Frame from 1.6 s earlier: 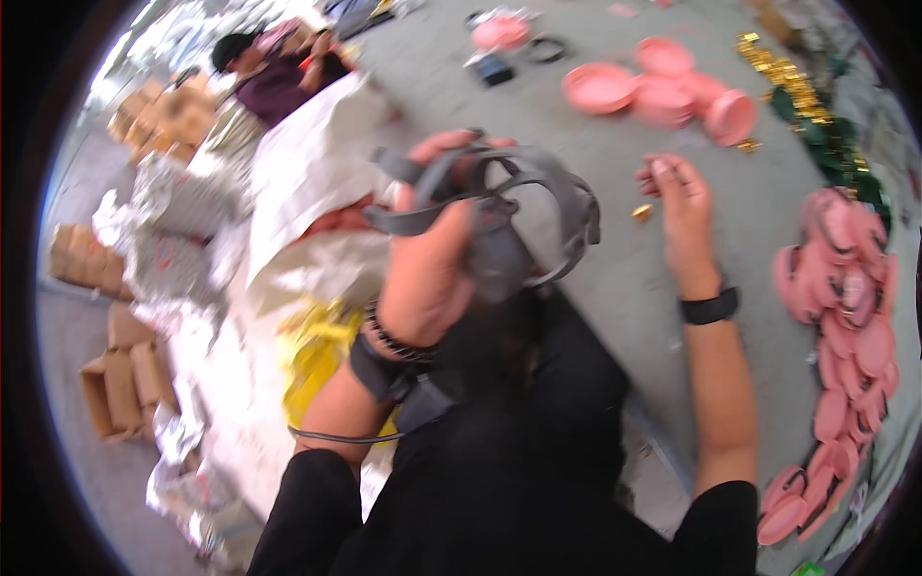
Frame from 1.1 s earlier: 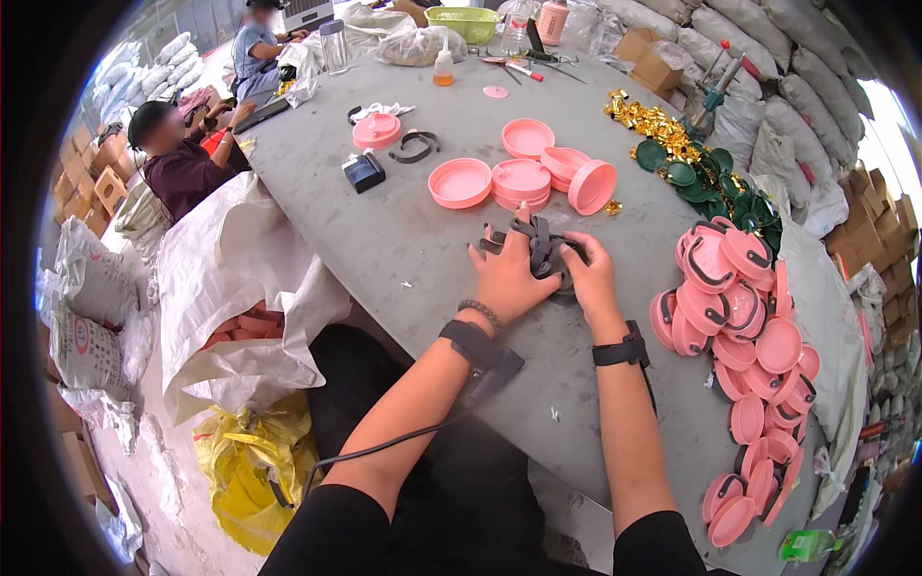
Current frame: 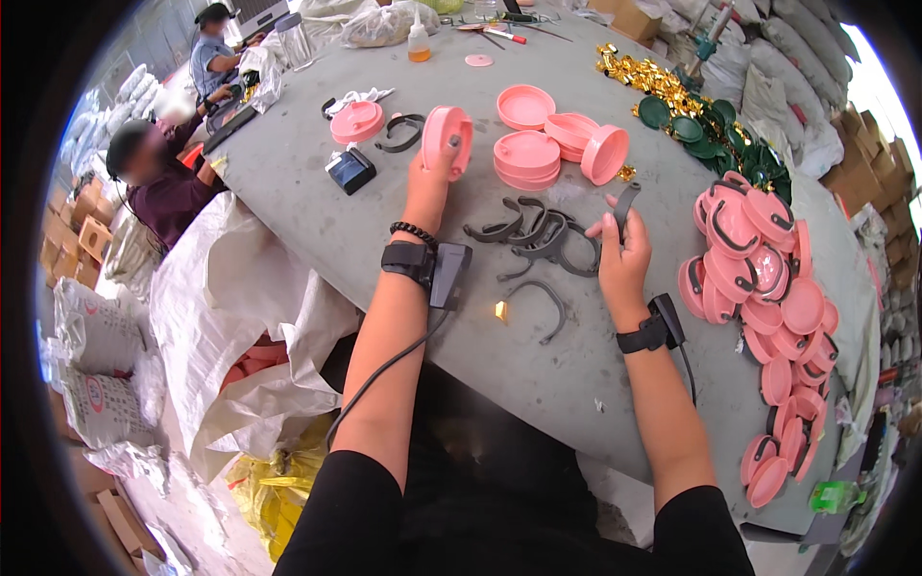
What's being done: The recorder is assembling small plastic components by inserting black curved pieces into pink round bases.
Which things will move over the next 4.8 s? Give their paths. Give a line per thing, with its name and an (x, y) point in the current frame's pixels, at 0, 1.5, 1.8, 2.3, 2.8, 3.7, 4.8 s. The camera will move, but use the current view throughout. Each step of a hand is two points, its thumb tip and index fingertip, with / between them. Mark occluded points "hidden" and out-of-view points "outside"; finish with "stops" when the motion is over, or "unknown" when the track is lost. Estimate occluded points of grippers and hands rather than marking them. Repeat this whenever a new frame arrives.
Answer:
pink round lid: (447, 143) (500, 214) (492, 219) (487, 225) (504, 202) (480, 165) (320, 367)
black curved handle: (624, 209) (499, 206) (499, 201) (498, 207) hidden hidden (403, 390)
left hand: (459, 143)/(457, 133) (491, 170)/(513, 160) (498, 170)/(519, 161) (499, 172)/(523, 172) (487, 165)/(522, 148) (514, 165)/(494, 149) (269, 419)/(277, 327)
right hand: (607, 217)/(601, 223) (495, 275)/(503, 262) (500, 263)/(508, 251) (492, 272)/(504, 259) (501, 185)/(519, 202) (500, 173)/(495, 182) (383, 319)/(381, 288)

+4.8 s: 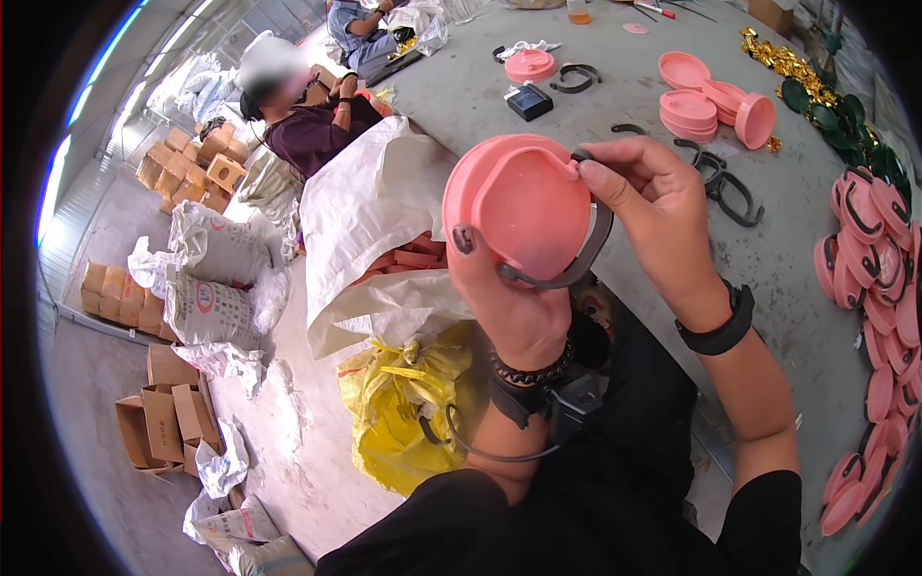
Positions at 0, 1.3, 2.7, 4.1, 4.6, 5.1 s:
pink round lid: (519, 206) (530, 217) (849, 199) (868, 218) stops
pink round lid: (689, 107) (689, 107) (689, 107) (692, 125) (695, 191) (690, 209)
black curved handle: (588, 248) (544, 260) (846, 203) hidden hidden hidden
black curved handle: hidden hidden hidden (736, 203) (703, 230) (717, 232)
left hand: (457, 236)/(479, 173) (480, 205)/(494, 176) (661, 238)/(645, 186) (686, 165)/(679, 81) (679, 231)/(669, 163) (695, 269)/(664, 172)
right hand: (587, 172)/(584, 154) (543, 277)/(568, 243) (832, 203)/(843, 182) (722, 202)/(730, 201) (674, 237)/(692, 239) (689, 241)/(704, 236)

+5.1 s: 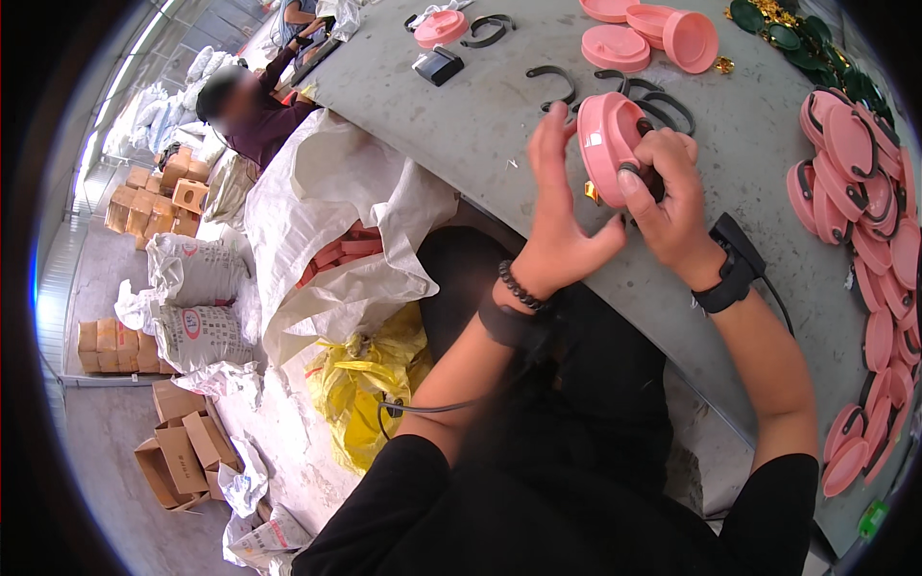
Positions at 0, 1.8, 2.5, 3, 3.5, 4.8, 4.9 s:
pink round lid: (611, 147) (562, 219) (537, 209) (545, 208) (524, 204) (900, 178) (893, 185)
black curved handle: (648, 170) (612, 196) (607, 232) (604, 232) (547, 243) (911, 187) hidden
left hand: (630, 216)/(568, 110) (536, 237)/(533, 142) (495, 209)/(500, 142) (499, 198)/(518, 139) (471, 178)/(514, 142) (621, 189)/(618, 169) (623, 197)/(618, 174)
right hand: (613, 185)/(634, 177) (569, 294)/(609, 269) (593, 182)/(596, 169) (601, 175)/(594, 157) (561, 251)/(570, 207) unknown

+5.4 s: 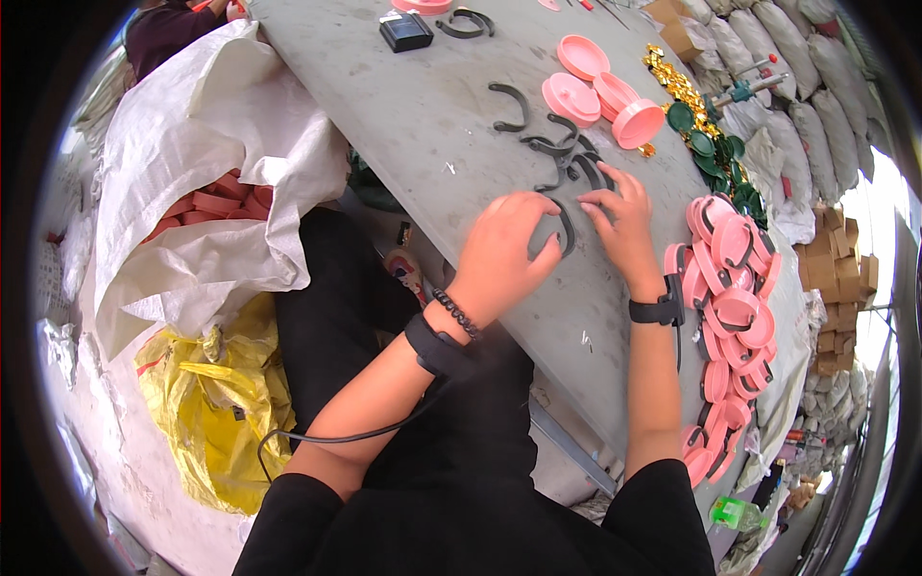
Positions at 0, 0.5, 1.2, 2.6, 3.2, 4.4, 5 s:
pink round lid: (638, 124) (637, 122) (507, 174) (491, 204) (500, 207) (495, 219) (492, 224)
black curved handle: (566, 226) (566, 226) hidden (559, 246) (545, 197) (561, 229) (560, 234)
left hand: (549, 241)/(553, 212) (550, 241)/(553, 218) (486, 163)/(515, 144) (485, 161)/(512, 151) (518, 182)/(532, 172) (507, 187)/(524, 173) (496, 179)/(522, 173)
right hand: (594, 211)/(593, 194) (622, 124)/(668, 107) (571, 220)/(578, 166) (529, 255)/(556, 243) (498, 245)/(530, 240) (563, 185)/(562, 175) (565, 196)/(567, 184)

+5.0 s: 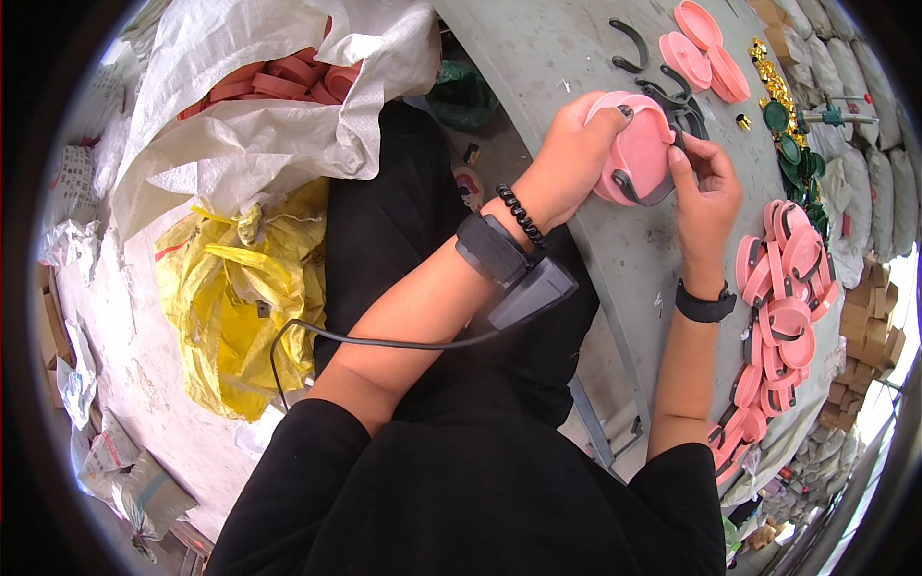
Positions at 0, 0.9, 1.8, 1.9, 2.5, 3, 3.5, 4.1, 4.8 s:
pink round lid: (631, 148) (626, 133) (637, 170) (640, 173) (775, 221) (814, 270) stops
pink round lid: (686, 62) (686, 62) (686, 62) (686, 62) (686, 62) (686, 62) (686, 62) (684, 50) (642, 115)
black curved handle: (661, 189) (637, 177) (656, 199) (659, 195) (795, 204) hidden hidden hidden hidden
black curved handle: hidden hidden hidden hidden hidden hidden (719, 127) (725, 73) (693, 170)
left hand: (620, 110)/(644, 113) (603, 83)/(635, 97) (646, 121)/(662, 149) (648, 122)/(666, 148) (644, 115)/(662, 151) (632, 114)/(645, 153) (635, 110)/(650, 153) (624, 93)/(645, 131) (637, 88)/(654, 98)
right hand: (675, 152)/(679, 140) (629, 175)/(653, 172) (656, 148)/(667, 157) (662, 126)/(667, 127) (821, 214)/(803, 201) (823, 241)/(832, 236) (713, 132)/(718, 129) (700, 67)/(704, 73) (703, 166)/(674, 176)

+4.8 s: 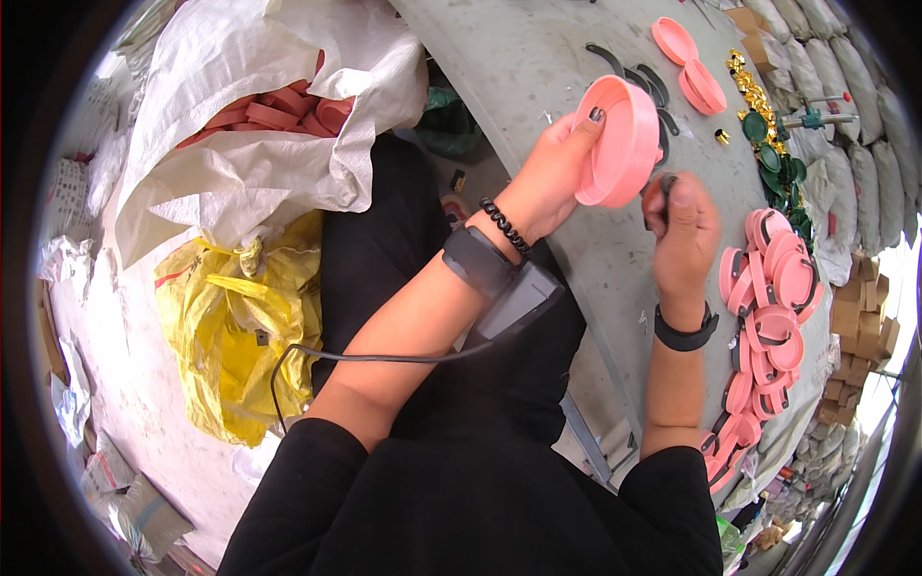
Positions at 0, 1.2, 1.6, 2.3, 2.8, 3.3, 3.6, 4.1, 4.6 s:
pink round lid: (618, 141) (641, 142) (676, 146) (616, 163) (616, 170) (618, 187) (621, 190) (608, 181) (621, 201)
black curved handle: (667, 192) (662, 222) (693, 200) (640, 190) (639, 230) (633, 235) (634, 238) (626, 234) (647, 251)
left hand: (611, 116)/(628, 124) (643, 187)/(628, 223) (623, 129)/(651, 171) (613, 128)/(640, 140) (602, 133)/(643, 130) (614, 153)/(635, 134) (618, 155)/(638, 135) (589, 134)/(630, 130) (621, 165)/(646, 157)
right hand: (676, 188)/(649, 198) (627, 210)/(653, 198) (678, 193)/(679, 184) (614, 195)/(628, 200) (657, 191)/(667, 184) (661, 190)/(658, 185) (662, 197)/(663, 188) (616, 222)/(646, 203) (614, 241)/(640, 259)

